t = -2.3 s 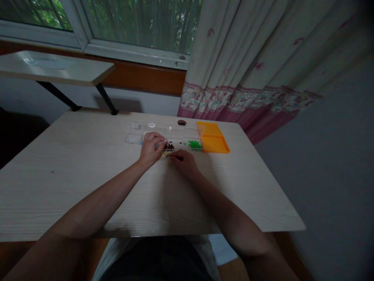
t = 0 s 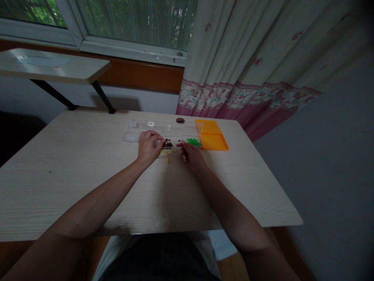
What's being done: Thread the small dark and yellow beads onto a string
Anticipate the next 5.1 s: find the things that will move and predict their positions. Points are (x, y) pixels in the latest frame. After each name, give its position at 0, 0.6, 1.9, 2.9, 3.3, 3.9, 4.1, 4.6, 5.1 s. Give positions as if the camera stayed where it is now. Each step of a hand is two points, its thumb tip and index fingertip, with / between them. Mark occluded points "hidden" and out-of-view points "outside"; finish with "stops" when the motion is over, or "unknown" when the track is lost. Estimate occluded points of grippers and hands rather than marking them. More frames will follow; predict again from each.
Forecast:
left hand: (164, 140)/(163, 140) (156, 133)/(158, 135) (158, 134)/(160, 136) (158, 134)/(160, 137) (170, 147)/(171, 146) (171, 149)/(172, 148) (171, 149)/(172, 148) (171, 148)/(171, 148) (169, 145)/(169, 144)
right hand: (183, 142)/(178, 146) (172, 149)/(168, 153) (169, 156)/(166, 154) (165, 160)/(163, 160) (178, 146)/(177, 146) (175, 147)/(173, 147) (176, 147)/(173, 147) (176, 149)/(171, 146) (174, 153)/(169, 142)

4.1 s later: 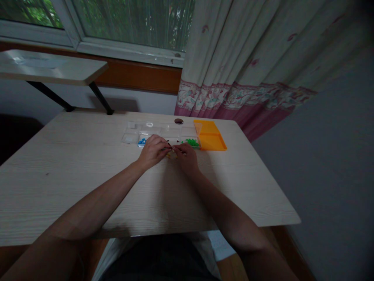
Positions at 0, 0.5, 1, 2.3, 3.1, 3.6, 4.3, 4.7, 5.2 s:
left hand: (170, 150)/(170, 149) (169, 149)/(170, 148) (167, 146)/(167, 145) (163, 147)/(162, 146) (161, 146)/(162, 144) (161, 146)/(161, 144) (153, 140)/(156, 137) (150, 142)/(154, 143) (153, 144)/(152, 145)
right hand: (174, 148)/(172, 148) (174, 149)/(170, 147) (172, 153)/(168, 143) (181, 150)/(176, 141) (182, 151)/(176, 147) stops

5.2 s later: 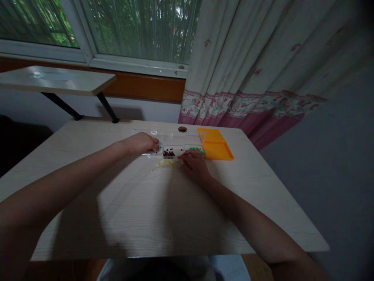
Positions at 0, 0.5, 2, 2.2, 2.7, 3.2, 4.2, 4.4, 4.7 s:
left hand: (155, 152)/(155, 153) (156, 152)/(154, 153) (158, 145)/(159, 147) (163, 144)/(164, 145) (169, 147)/(170, 148) (156, 161)/(159, 158) (154, 158)/(158, 155) stops

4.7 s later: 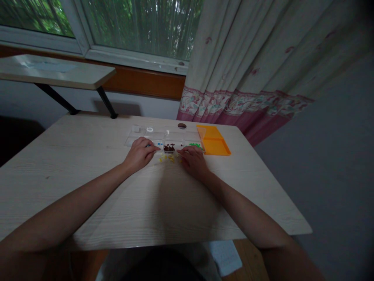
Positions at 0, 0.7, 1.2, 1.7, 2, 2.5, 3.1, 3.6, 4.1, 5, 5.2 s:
clear box of blue beads: (153, 140) (153, 140) (153, 140) (153, 140) (153, 140) (152, 141) (154, 144) (151, 144) (150, 142) (173, 143) (174, 144)
left hand: (155, 151)/(160, 149) (158, 157)/(164, 154) (158, 157)/(164, 154) (157, 156)/(163, 153) (156, 152)/(160, 144) (151, 148)/(151, 124) (153, 153)/(157, 145) (152, 153)/(154, 136) (150, 150)/(150, 132) (172, 151)/(173, 134) (172, 154)/(174, 135)
right hand: (183, 159)/(178, 151) (179, 162)/(174, 158) (178, 161)/(177, 160) (178, 161)/(177, 160) (178, 161)/(177, 160) (180, 159)/(179, 158) (184, 155)/(180, 153) (180, 132)/(179, 123) (177, 152)/(175, 141) (201, 131)/(200, 125) (202, 133)/(199, 129)

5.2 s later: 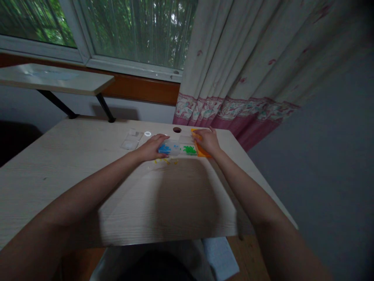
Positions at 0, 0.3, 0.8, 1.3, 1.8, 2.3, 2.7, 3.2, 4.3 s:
orange hinged plastic box: (202, 147) (202, 147) (202, 147) (208, 142) (208, 142) (214, 143) (236, 129) (223, 132) (185, 137)
clear box of blue beads: (169, 147) (169, 146) (166, 140) (184, 144) (185, 142) (187, 134) (203, 136) hidden (215, 139)
clear box of dark beads: (169, 153) (169, 152) (167, 146) (184, 150) (185, 147) (187, 139) (203, 141) hidden (209, 142)
clear box of green beads: (189, 148) (189, 149) (187, 153) (187, 153) (187, 151) (188, 142) (203, 145) hidden (209, 146)
small clear hinged box: (131, 140) (131, 140) (131, 140) (131, 140) (131, 140) (131, 140) (131, 140) (131, 140) (152, 141)
left hand: (167, 156)/(169, 138) (166, 155)/(168, 138) (165, 149)/(165, 131) (181, 153)/(182, 134) (180, 152)/(182, 126) (182, 145)/(183, 120) (197, 147)/(199, 123) (199, 146)/(200, 129) (147, 151)/(149, 149)
right hand: (196, 137)/(193, 133) (197, 144)/(193, 139) (191, 163)/(187, 153) (199, 155)/(204, 140) (207, 156)/(206, 150) (209, 157)/(208, 157) (223, 149)/(222, 147) (214, 155)/(210, 154) (182, 152)/(181, 151)

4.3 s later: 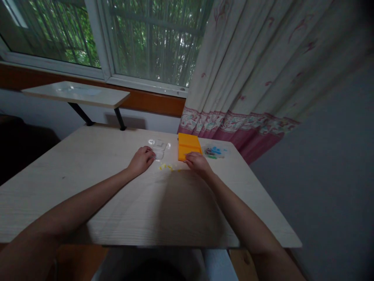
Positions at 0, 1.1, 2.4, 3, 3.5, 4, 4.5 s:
orange hinged plastic box: (189, 147) (182, 149) stops
small clear hinged box: (159, 149) (163, 152) (167, 147) stops
left hand: (153, 158)/(155, 156) (156, 163)/(163, 158) (156, 175)/(155, 171) (157, 165)/(157, 164) (168, 156)/(168, 156) (172, 165)/(171, 164) (172, 164)/(171, 165)
right hand: (186, 161)/(185, 160) (179, 163)/(175, 160) (179, 166)/(175, 162) (179, 165)/(175, 161) (179, 164)/(176, 161) (174, 167)/(172, 164) (175, 168)/(173, 166)

